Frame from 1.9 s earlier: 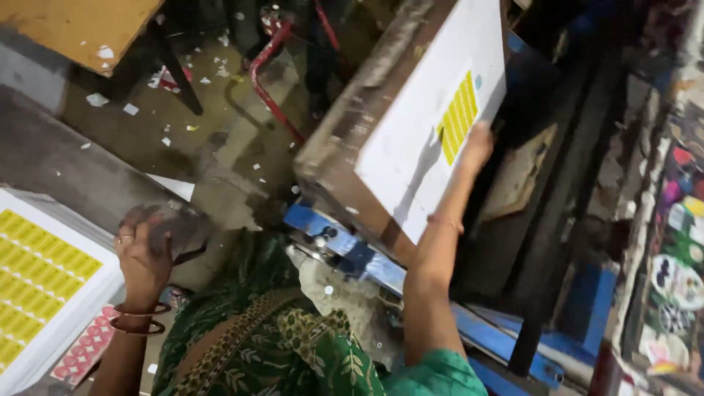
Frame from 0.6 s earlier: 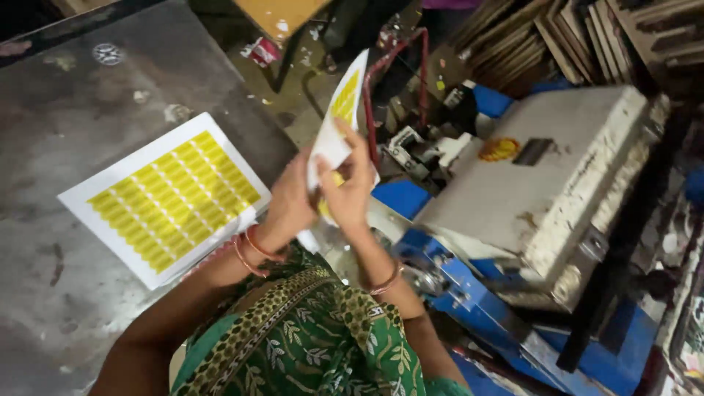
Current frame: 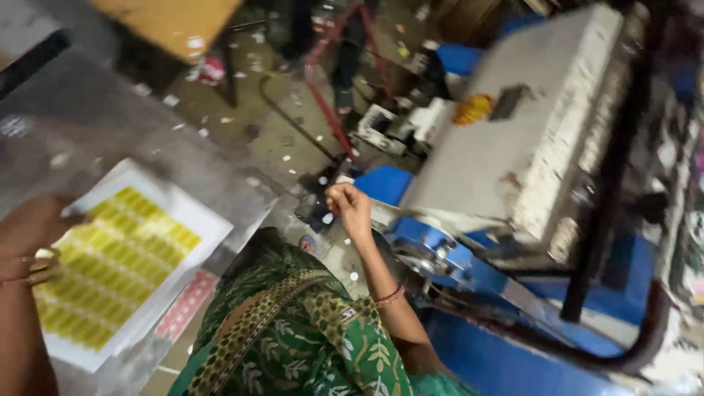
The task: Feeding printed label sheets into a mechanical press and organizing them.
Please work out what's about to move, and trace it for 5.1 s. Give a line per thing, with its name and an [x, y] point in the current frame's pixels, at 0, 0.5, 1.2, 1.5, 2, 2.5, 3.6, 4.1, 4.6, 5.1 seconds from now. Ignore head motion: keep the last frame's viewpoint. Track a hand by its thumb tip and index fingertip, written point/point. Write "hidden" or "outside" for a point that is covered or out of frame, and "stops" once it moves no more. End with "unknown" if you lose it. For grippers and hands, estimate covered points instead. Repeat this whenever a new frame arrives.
yellow label sheet: [119, 264] [117, 250] [73, 268] [73, 268] hidden hidden hidden hidden hidden hidden
yellow label sheet: [422, 75] [422, 75] [301, 111] [193, 201] [108, 248] [116, 254] [53, 285] hidden hidden hidden
yellow label sheet: hidden hidden [440, 93] [440, 93] hidden hidden [242, 144] [93, 266] [122, 252] [96, 278]
left hand: [90, 220]/[85, 211] [102, 220]/[88, 217] [249, 222]/[239, 192] [162, 205]/[147, 192] [44, 239]/[0, 225] [58, 249]/[38, 237] [237, 236]/[221, 210] [38, 276]/[30, 280] [44, 254]/[42, 247] [195, 231]/[183, 217]
right hand: [336, 191]/[333, 195] [526, 132]/[520, 129] [284, 163]/[286, 156] [186, 218]/[175, 196] [232, 250]/[207, 200] [253, 227]/[248, 199] [255, 189]/[246, 181] [179, 274]/[163, 258] [212, 243]/[202, 207] [365, 199]/[363, 203]

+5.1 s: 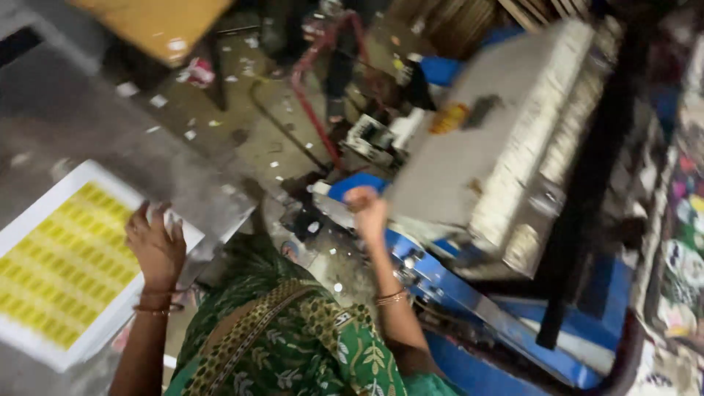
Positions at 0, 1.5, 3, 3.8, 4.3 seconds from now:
yellow label sheet: hidden [72, 253] [110, 259] hidden hidden
yellow label sheet: hidden hidden [421, 110] [49, 257] [82, 246]
left hand: [178, 220]/[165, 205] outside [225, 224]/[220, 204] [1, 256]/[4, 263] [15, 243]/[13, 238]
right hand: [356, 194]/[353, 198] [161, 262]/[145, 237] [375, 141]/[405, 124] [148, 261]/[129, 240] [196, 239]/[191, 197]

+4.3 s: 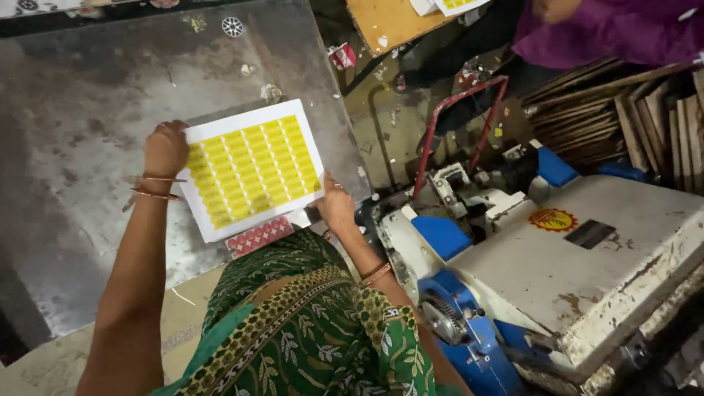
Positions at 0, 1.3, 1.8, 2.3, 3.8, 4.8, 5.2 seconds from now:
yellow label sheet: hidden [501, 141] [325, 159] [247, 164] [233, 185] hidden hidden
yellow label sheet: [462, 3] [462, 3] [462, 3] hidden [458, 143] [227, 172] [231, 179]
left hand: [183, 133]/[184, 128] [329, 198]/[335, 182] [259, 157]/[256, 157] [168, 131]/[146, 109] [320, 208]/[319, 190] [159, 137]/[139, 116] [170, 130]/[164, 123]
right hand: [311, 205]/[327, 171] [426, 196]/[460, 177] [282, 212]/[279, 181] [304, 207]/[315, 165] [408, 203]/[437, 181] [295, 210]/[305, 170] [306, 219]/[318, 185]

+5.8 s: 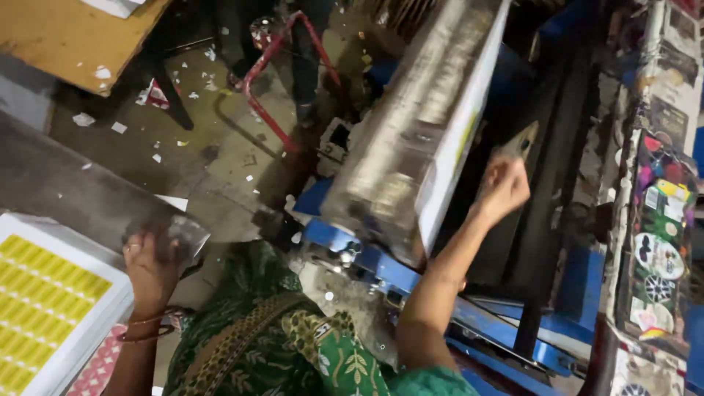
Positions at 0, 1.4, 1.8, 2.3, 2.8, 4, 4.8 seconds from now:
yellow label sheet: [466, 137] [31, 295] [62, 288] [40, 322] [40, 322] hidden hidden
yellow label sheet: hidden hidden hidden hidden [379, 110] [32, 308] [13, 340]
left hand: [174, 243]/[163, 224] outside outside [163, 263]/[151, 243] [184, 267]/[171, 246] outside [163, 264]/[148, 245]
right hand: [508, 159]/[487, 165] [135, 284]/[108, 253] [163, 273]/[151, 235] [426, 194]/[416, 197] [341, 152]/[369, 131] [172, 276]/[153, 236] [478, 196]/[473, 199]

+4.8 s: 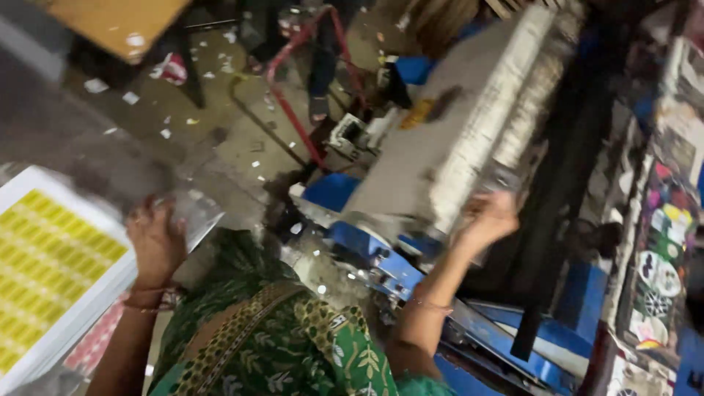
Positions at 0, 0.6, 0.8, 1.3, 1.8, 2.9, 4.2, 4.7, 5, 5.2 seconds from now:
yellow label sheet: hidden [322, 98] [250, 116] [20, 236] [74, 237] [70, 257] [70, 257] hidden hidden hidden
yellow label sheet: [406, 95] [406, 95] [406, 95] hidden hidden [453, 116] [145, 170] [47, 261] [58, 258] [68, 255]
left hand: [181, 222]/[170, 200] [190, 227]/[180, 206] [204, 221]/[190, 200] outside outside [190, 236]/[183, 214] [126, 225]/[122, 188] [11, 217]/outside unknown
right hand: [490, 195]/[484, 198] [291, 184]/[311, 146] [250, 183]/[249, 169] [118, 253]/[100, 236] [168, 240]/[158, 199] [393, 138]/[421, 131] [161, 227]/[175, 177] [336, 208]/[335, 207] [506, 220]/[491, 225] [473, 162]/[468, 161]

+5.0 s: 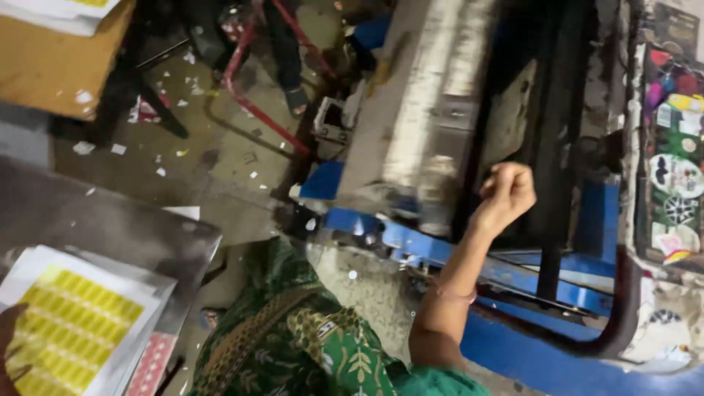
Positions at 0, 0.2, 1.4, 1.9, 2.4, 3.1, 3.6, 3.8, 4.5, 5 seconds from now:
yellow label sheet: outside outside [83, 292] [135, 276] [64, 342] [64, 342] [64, 342] hidden hidden hidden
yellow label sheet: hidden outside hidden hidden hidden [204, 154] [80, 298] [69, 324] [81, 324] [93, 336]
right hand: [505, 160]/[491, 170] [462, 109]/[457, 110] [157, 306]/[128, 274] [188, 272]/[171, 238] [372, 159]/[368, 163] [258, 200]/[243, 178] [143, 313]/[119, 303] [161, 309]/[138, 293] [225, 272]/[211, 247] [509, 131]/[497, 132]

